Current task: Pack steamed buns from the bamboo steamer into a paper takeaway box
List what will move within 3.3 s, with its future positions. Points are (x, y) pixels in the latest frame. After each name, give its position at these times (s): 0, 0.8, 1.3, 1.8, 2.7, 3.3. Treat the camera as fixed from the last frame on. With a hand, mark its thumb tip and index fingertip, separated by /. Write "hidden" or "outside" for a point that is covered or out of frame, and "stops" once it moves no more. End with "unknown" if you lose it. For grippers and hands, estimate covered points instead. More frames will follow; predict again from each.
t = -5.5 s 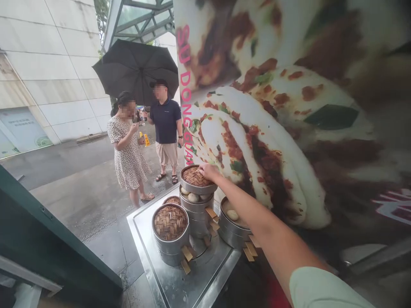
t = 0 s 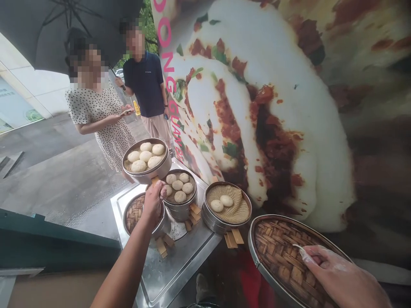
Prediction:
woven bamboo steamer lid: (299, 262) hidden hidden (328, 280) (232, 212) (196, 187)
steamer basket with wooden handle: (146, 160) (220, 184) (230, 198) (232, 202) (225, 204) (225, 204)
steamer basket with wooden handle: (178, 189) (178, 189) (178, 189) (178, 189) (177, 185) (103, 203)
left hand: (162, 182)/(164, 186) (240, 218)/(245, 226) (252, 230)/(255, 243) (248, 233)/(249, 241) (197, 203)/(198, 207) (123, 236)/(126, 232)

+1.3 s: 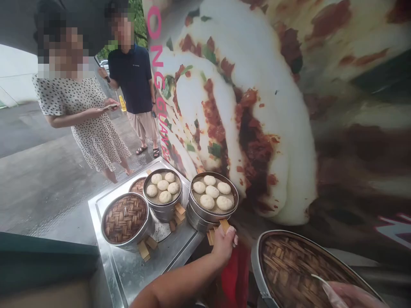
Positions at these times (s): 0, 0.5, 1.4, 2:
woven bamboo steamer lid: hidden (296, 270) (216, 211) (182, 186)
steamer basket with wooden handle: (162, 190) (162, 190) (162, 184) (77, 205)
left hand: (233, 226)/(235, 239) (229, 229)/(230, 237) (182, 202)/(183, 206) (98, 244)/(103, 238)

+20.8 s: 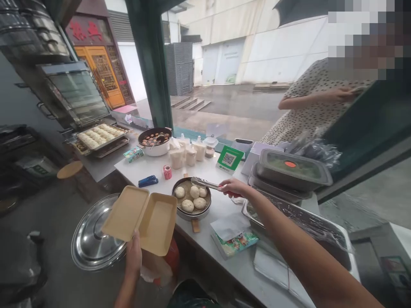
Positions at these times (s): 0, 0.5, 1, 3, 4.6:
brown paper takeaway box: (141, 219) (142, 200) (141, 195) hidden hidden
metal tongs with red grips: (209, 184) (199, 186) (203, 190) (211, 196) (212, 192)
white steamed bun: (200, 203) (200, 203) (200, 203) (200, 203) (192, 188)
left hand: (135, 230)/(138, 224) (137, 208)/(141, 205) (136, 201)/(140, 200) unknown
right hand: (219, 188)/(219, 190) (209, 191)/(207, 183) (210, 201)/(211, 187) (225, 203)/(221, 192) (224, 200)/(222, 190)

